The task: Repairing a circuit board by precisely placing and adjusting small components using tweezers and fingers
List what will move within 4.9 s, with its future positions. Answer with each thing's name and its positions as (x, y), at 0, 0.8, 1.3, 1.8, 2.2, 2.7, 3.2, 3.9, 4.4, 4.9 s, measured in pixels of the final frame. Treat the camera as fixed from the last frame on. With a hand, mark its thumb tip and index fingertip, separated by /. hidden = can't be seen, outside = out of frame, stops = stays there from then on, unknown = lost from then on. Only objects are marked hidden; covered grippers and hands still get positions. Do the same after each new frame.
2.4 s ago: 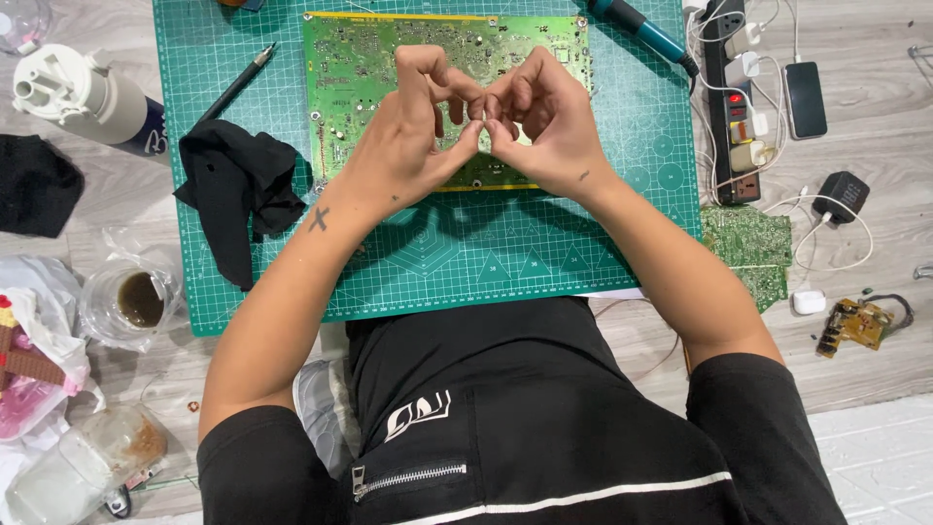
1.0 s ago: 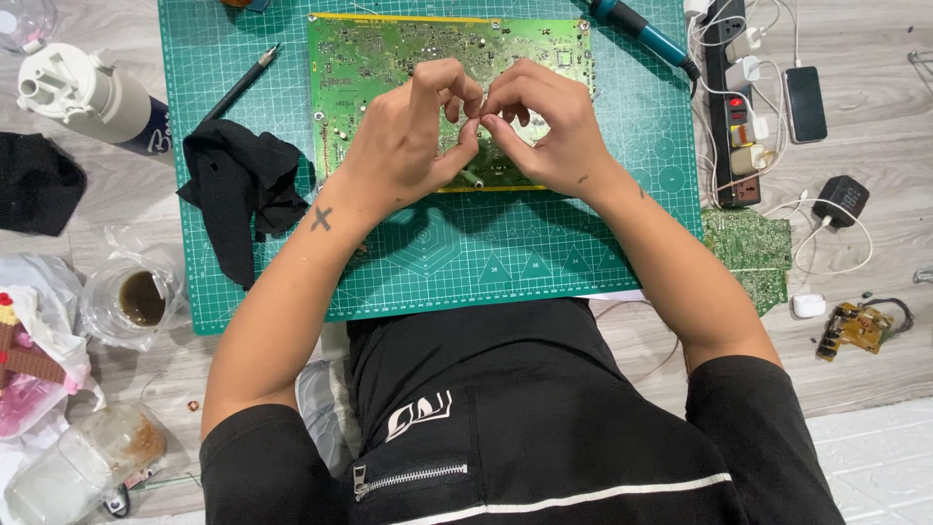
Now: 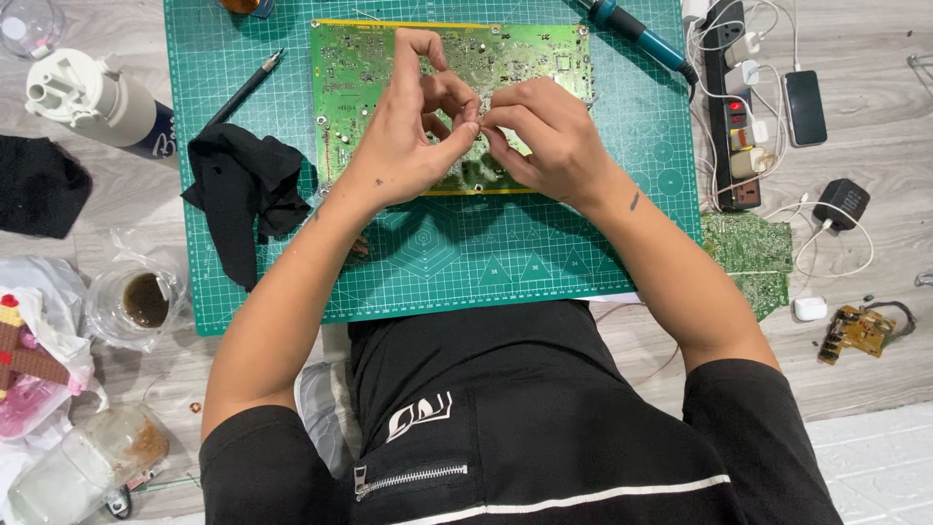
left hand: (475, 121)/(444, 78) (477, 139)/(474, 113) (482, 119)/(479, 109) (444, 124)/(423, 87) (451, 111)/(418, 83) (483, 118)/(499, 103) (466, 112)/(471, 111) (475, 116)/(471, 115) (475, 127)/(478, 122) (453, 124)/(444, 125)
right hand: (487, 123)/(487, 122) (489, 130)/(492, 137) (489, 117)/(491, 119) (496, 115)/(499, 117) (493, 121)/(497, 125) (498, 118)/(502, 118) (494, 116)/(501, 122) (505, 109)/(508, 113) (496, 134)/(493, 135) (524, 171)/(513, 143)

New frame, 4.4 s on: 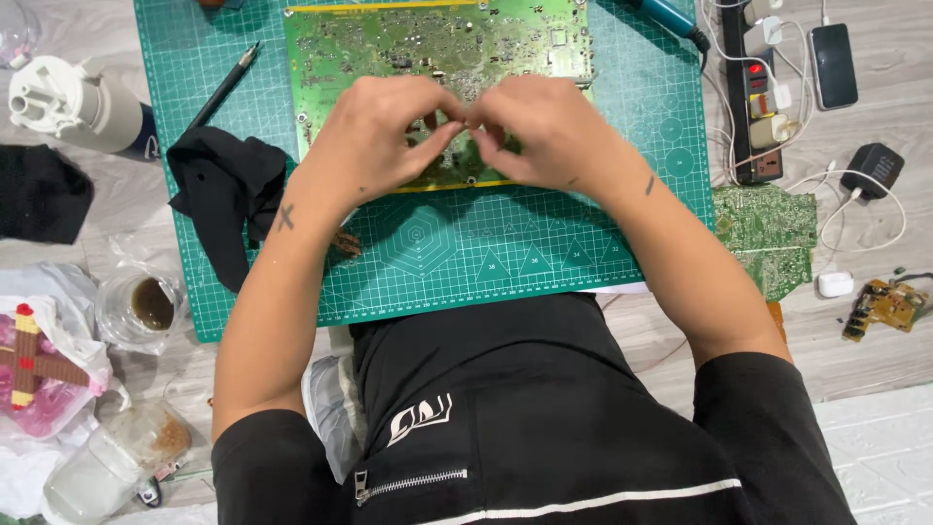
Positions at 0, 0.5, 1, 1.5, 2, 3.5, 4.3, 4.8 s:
short thin copper wire: (466, 124) (462, 123) hidden hidden hidden hidden hidden (501, 135)
left hand: (456, 124)/(459, 118) (436, 119)/(426, 120) (396, 133)/(397, 109) (387, 359)/(368, 378) (406, 307)/(386, 327) (402, 313)/(383, 350) (467, 167)/(463, 163) (465, 151)/(467, 157)
right hand: (481, 128)/(478, 130) (515, 164)/(502, 135) (576, 346)/(584, 341) (592, 295)/(588, 283) (610, 291)/(606, 276) (622, 326)/(603, 308) (516, 121)/(514, 103) (542, 139)/(521, 122)

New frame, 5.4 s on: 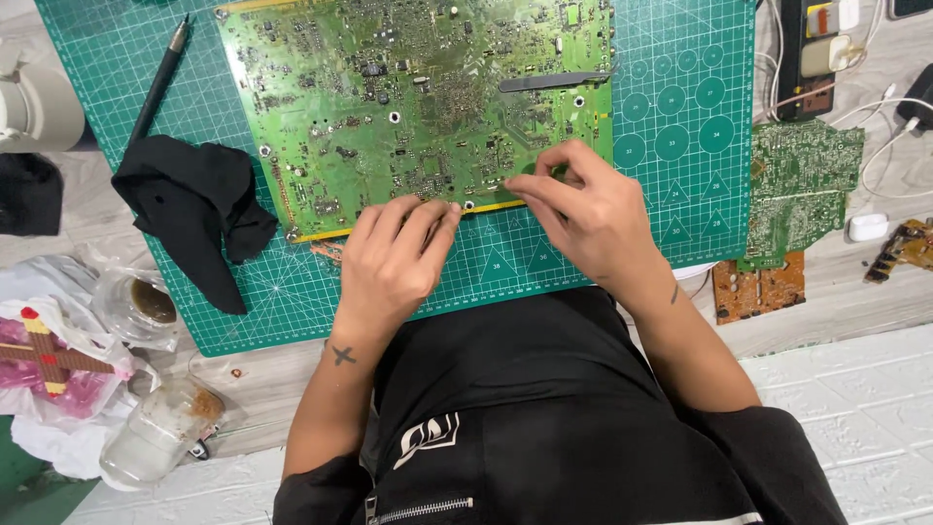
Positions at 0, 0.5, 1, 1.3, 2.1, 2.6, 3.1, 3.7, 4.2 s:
left hand: (451, 204)/(450, 219) (449, 206)/(450, 219) (447, 208)/(451, 200) (449, 210)/(457, 199) (447, 211)/(460, 197) (446, 211)/(458, 199) (448, 212)/(457, 194) (453, 195)/(453, 197) (458, 196)/(462, 193)
right hand: (526, 179)/(512, 185) (513, 177)/(504, 187) (511, 180)/(500, 188) (510, 181)/(497, 188) (509, 181)/(499, 184) (517, 179)/(500, 189) (508, 177)/(495, 192) stops

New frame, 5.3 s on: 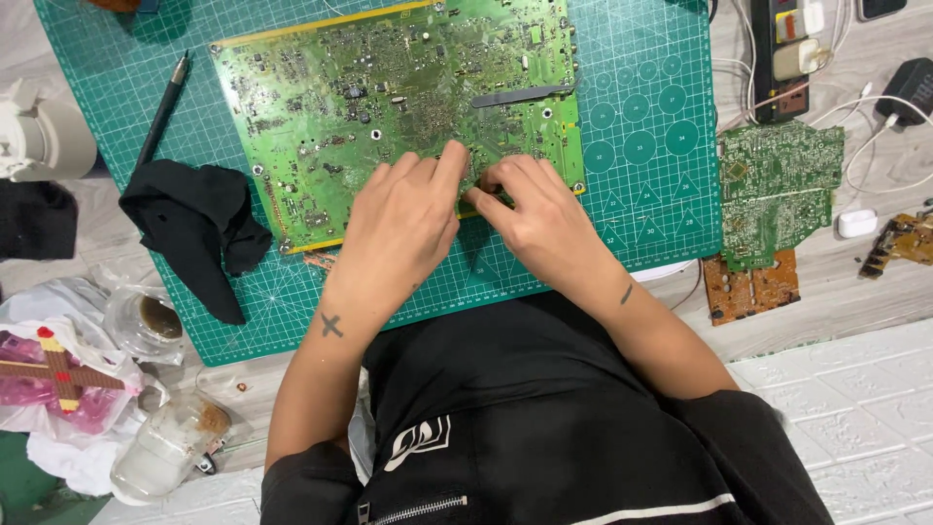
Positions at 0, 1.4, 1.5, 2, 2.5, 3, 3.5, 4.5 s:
left hand: (442, 206)/(456, 168) (436, 209)/(452, 159) (438, 210)/(456, 158) (443, 212)/(456, 149) (424, 201)/(431, 149) (437, 203)/(458, 144) (445, 210)/(466, 142) (441, 214)/(438, 205)

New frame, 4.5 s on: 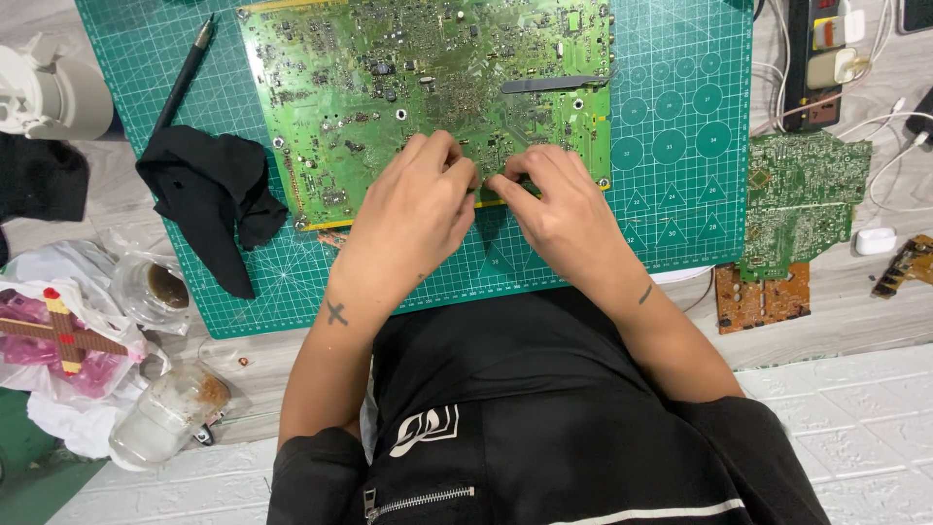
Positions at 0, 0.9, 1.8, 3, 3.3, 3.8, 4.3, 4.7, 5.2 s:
left hand: (464, 201)/(461, 191) (462, 194)/(475, 175) (467, 201)/(490, 165) (463, 195)/(490, 158) (467, 200)/(483, 151) (475, 196)/(501, 169) (478, 202)/(495, 160) (478, 203)/(504, 169) (480, 204)/(500, 173)

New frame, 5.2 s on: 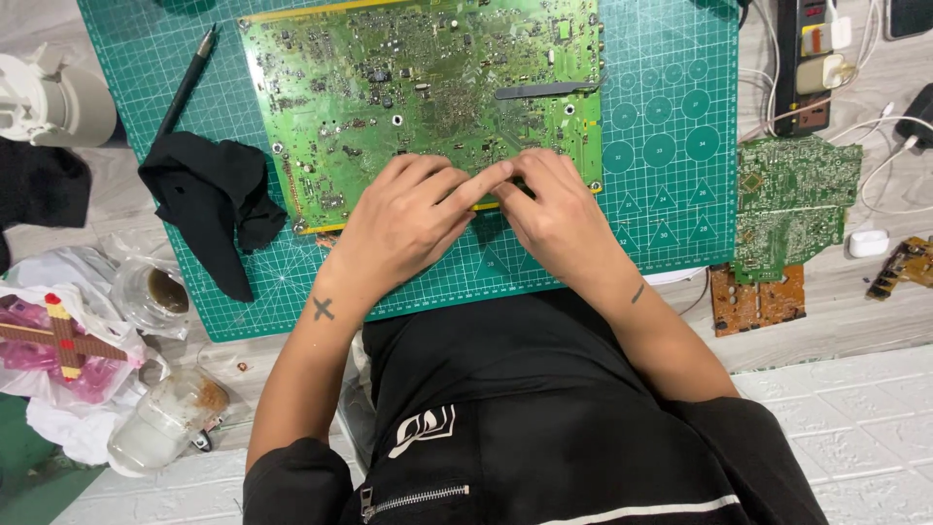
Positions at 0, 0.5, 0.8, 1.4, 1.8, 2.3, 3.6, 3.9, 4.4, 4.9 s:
flat metal tweezers: (547, 89) (547, 89) (547, 89) (547, 89) (547, 89) (547, 89) (547, 89) (547, 89) (537, 79) (517, 158)
left hand: (475, 206)/(494, 175) (475, 208)/(483, 196) (476, 204)/(498, 186) (473, 205)/(486, 195) (471, 205)/(497, 187) (462, 212)/(471, 170) (476, 212)/(479, 188) (470, 229)/(472, 213) (424, 209)/(421, 203) (460, 204)/(453, 189)
right hand: (504, 183)/(501, 187) (503, 183)/(503, 187) (504, 184)/(502, 190) (504, 184)/(502, 187) (504, 183)/(501, 188) (497, 185)/(487, 189) (497, 192)/(488, 184) (537, 122)/(535, 101) (574, 87)/(553, 87) (507, 166)/(487, 151)

